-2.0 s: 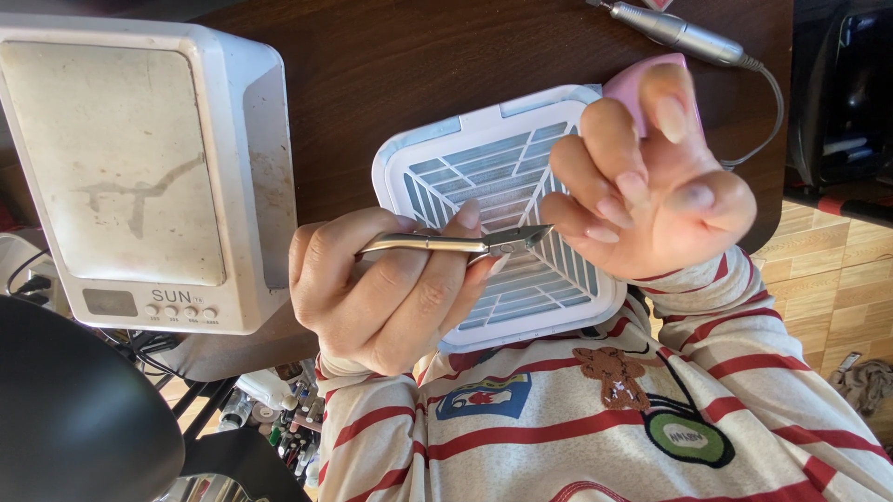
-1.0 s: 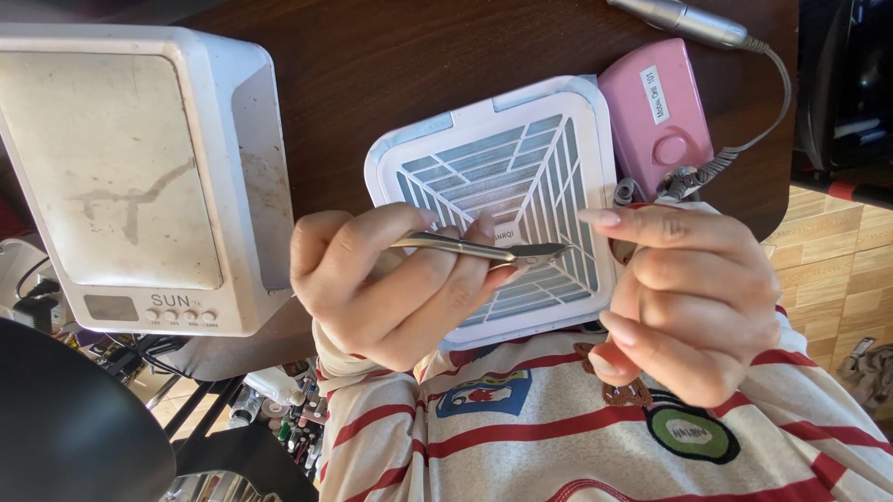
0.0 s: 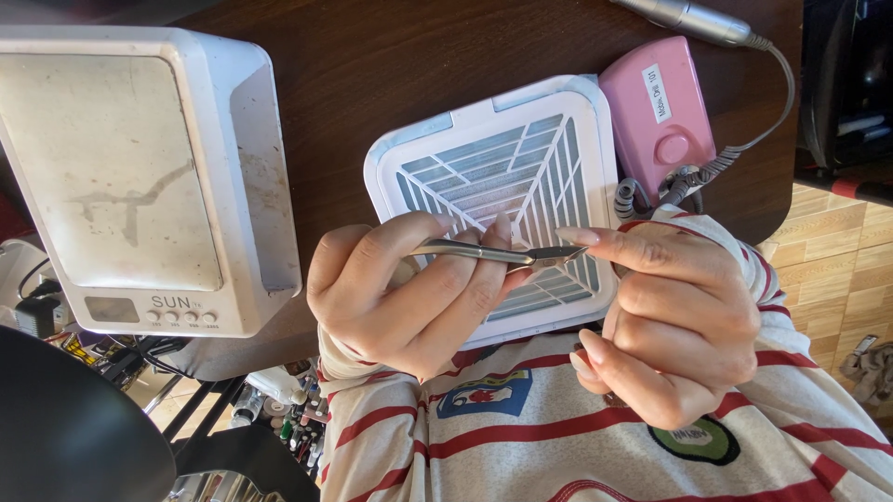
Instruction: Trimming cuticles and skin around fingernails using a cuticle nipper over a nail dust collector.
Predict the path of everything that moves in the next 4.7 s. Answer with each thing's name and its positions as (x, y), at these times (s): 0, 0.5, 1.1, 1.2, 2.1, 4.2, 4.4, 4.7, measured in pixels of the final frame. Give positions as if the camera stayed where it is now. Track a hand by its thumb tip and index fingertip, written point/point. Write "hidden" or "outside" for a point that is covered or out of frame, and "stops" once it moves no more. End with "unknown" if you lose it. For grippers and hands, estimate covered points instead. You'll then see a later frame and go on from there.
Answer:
silver cuticle nipper: (494, 254) (498, 252) (483, 264) (491, 257) (503, 258) (402, 336) (397, 316) (448, 291)
left hand: (521, 266)/(494, 254) (525, 264)/(496, 250) (522, 279)/(488, 264) (534, 270)/(487, 262) (539, 273)/(499, 266) (446, 354)/(419, 321) (445, 328)/(425, 296) (495, 296)/(450, 292)
right hand: (603, 359)/(605, 346) (607, 367)/(608, 359) (597, 366)/(597, 344) (596, 364)/(595, 347) (586, 363)/(582, 348) unknown

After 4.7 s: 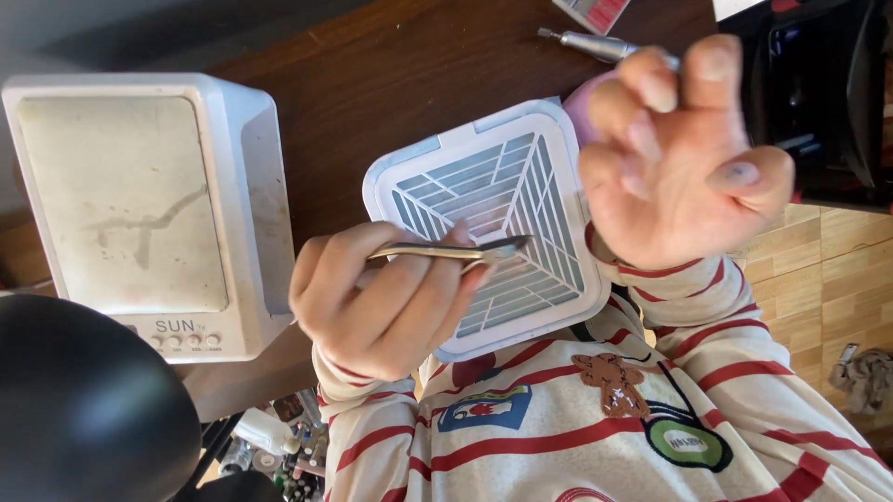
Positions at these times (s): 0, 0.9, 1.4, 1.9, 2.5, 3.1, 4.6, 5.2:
silver cuticle nipper: (446, 251) (468, 217) (479, 228) (487, 226) (489, 237) (490, 220) (432, 268) (432, 266)
left hand: (485, 248)/(448, 256) (498, 217)/(468, 226) (510, 232)/(479, 235) (519, 230)/(491, 228) (519, 243)/(483, 246) (524, 224)/(503, 216) (466, 260)/(440, 266) (461, 258)/(438, 266)
right hand: (727, 180)/(714, 82) (638, 281)/(622, 281) (634, 318)/(624, 301) (644, 319)/(627, 312) (650, 316)/(636, 320) (630, 317)/(624, 317) unknown

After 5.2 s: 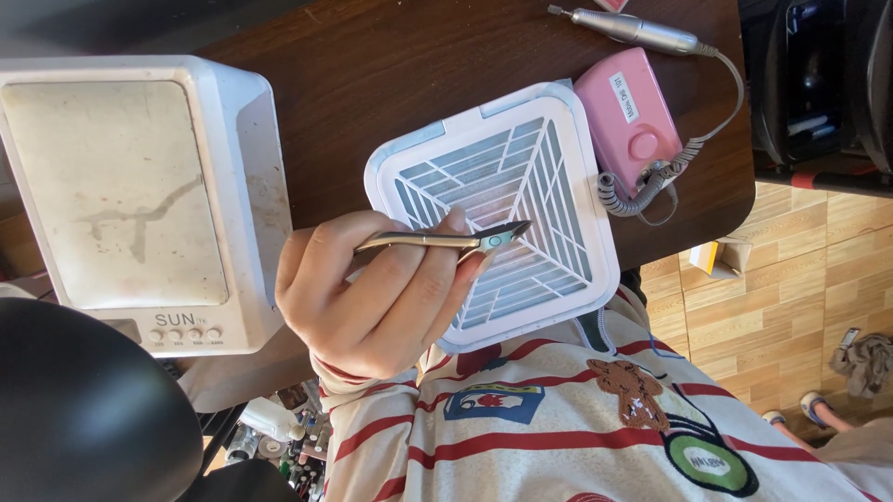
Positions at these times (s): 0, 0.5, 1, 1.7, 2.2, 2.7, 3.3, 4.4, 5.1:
silver cuticle nipper: (444, 240) (468, 235) (500, 245) (491, 240) (456, 242) (465, 240) (468, 238) (468, 243) (476, 249)
left hand: (477, 231)/(449, 241) (504, 242)/(468, 240) (535, 261)/(494, 255) (529, 251)/(490, 253) (492, 244)/(461, 245) (497, 240)/(463, 253) (501, 232)/(467, 249) (497, 237)/(470, 254) (501, 247)/(478, 264)

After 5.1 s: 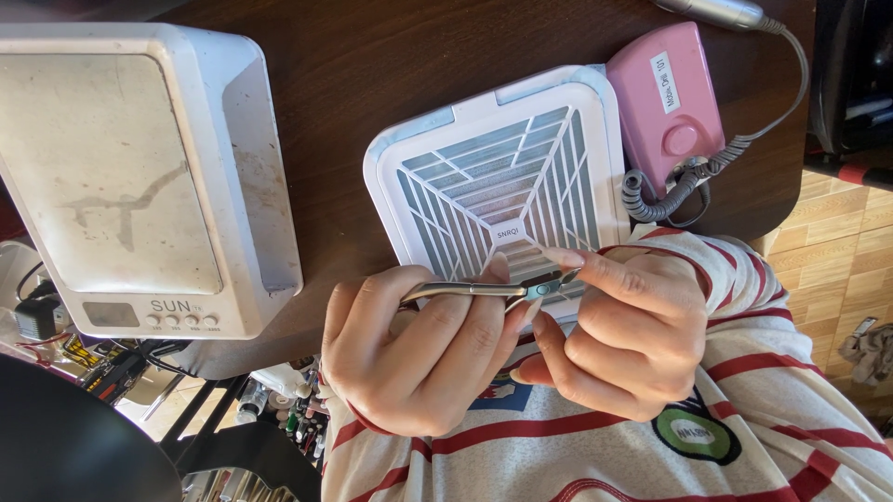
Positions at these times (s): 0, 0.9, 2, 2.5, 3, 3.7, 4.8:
silver cuticle nipper: (488, 290) (511, 257) (506, 256) (507, 261) (518, 276) (494, 283) (506, 278)
left hand: (517, 298)/(489, 301) (550, 272)/(499, 276) (537, 269)/(495, 271) (542, 273)/(499, 275) (555, 291)/(513, 280) (542, 278)/(511, 262) (547, 264)/(522, 246)
right hand: (525, 375)/(548, 324) (709, 244)/(755, 151) (637, 251)/(758, 190) (640, 256)/(725, 154) (665, 256)/(702, 128) (634, 260)/(658, 140) (626, 260)/(632, 166)

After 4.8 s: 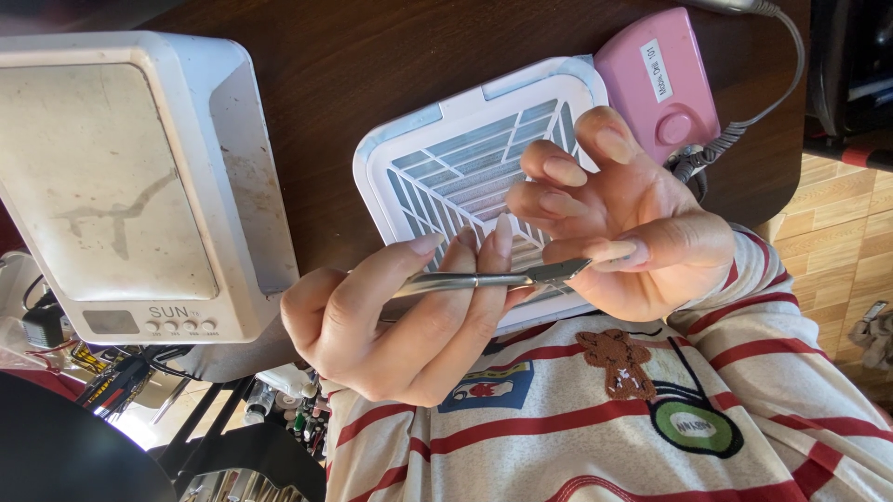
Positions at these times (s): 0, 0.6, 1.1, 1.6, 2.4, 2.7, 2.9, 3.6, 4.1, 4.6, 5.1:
silver cuticle nipper: (488, 280) (493, 281) (506, 281) (486, 266) (505, 267) (508, 265) (510, 267) (491, 265) (508, 254) (511, 259) (497, 265)
left hand: (528, 266)/(504, 247) (530, 271)/(508, 249) (529, 260)/(528, 234) (530, 252)/(507, 241) (530, 210)/(524, 234) (552, 252)/(527, 233) (551, 239)/(529, 238) (542, 267)/(506, 251) (557, 251)/(543, 217) (563, 258)/(527, 232) (543, 253)/(518, 241)
right hand: (614, 258)/(618, 160) (611, 262)/(620, 166) (628, 266)/(626, 169) (623, 272)/(624, 174) (630, 257)/(621, 172) (634, 257)/(626, 170) (632, 260)/(629, 173) (633, 259)/(635, 167) (643, 254)/(636, 180) (635, 254)/(635, 175) (628, 258)/(639, 175)

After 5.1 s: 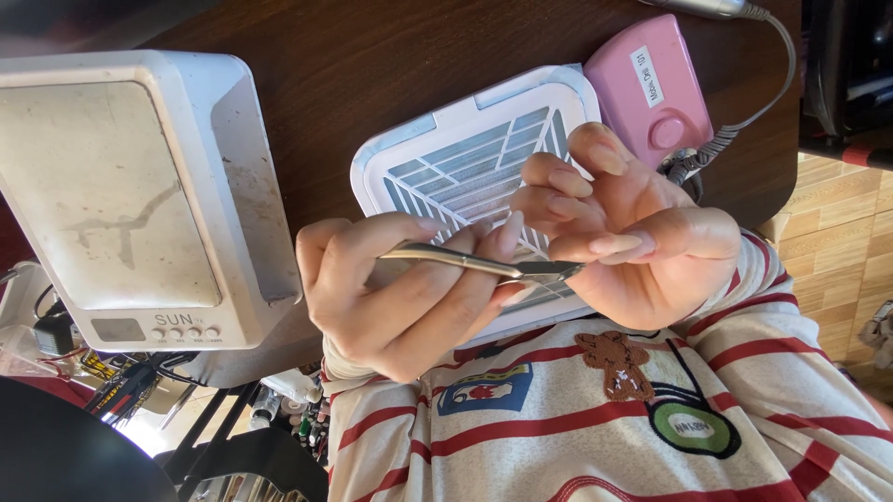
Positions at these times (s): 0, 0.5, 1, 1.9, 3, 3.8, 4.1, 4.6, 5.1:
silver cuticle nipper: (481, 265) (495, 258) (504, 259) (508, 255) (510, 251) (494, 261) (503, 265) (507, 257) (506, 258)
left hand: (524, 253)/(503, 242) (542, 256)/(524, 220) (554, 262)/(513, 248) (557, 254)/(531, 223) (552, 249)/(535, 225) (527, 260)/(520, 235) (526, 204)/(516, 238) (548, 246)/(530, 226) (553, 260)/(534, 235)
right hand: (613, 258)/(622, 176) (622, 257)/(620, 182) (625, 255)/(615, 188) (622, 254)/(624, 187) (641, 253)/(638, 180) (620, 260)/(622, 182) (625, 262)/(624, 185) stops

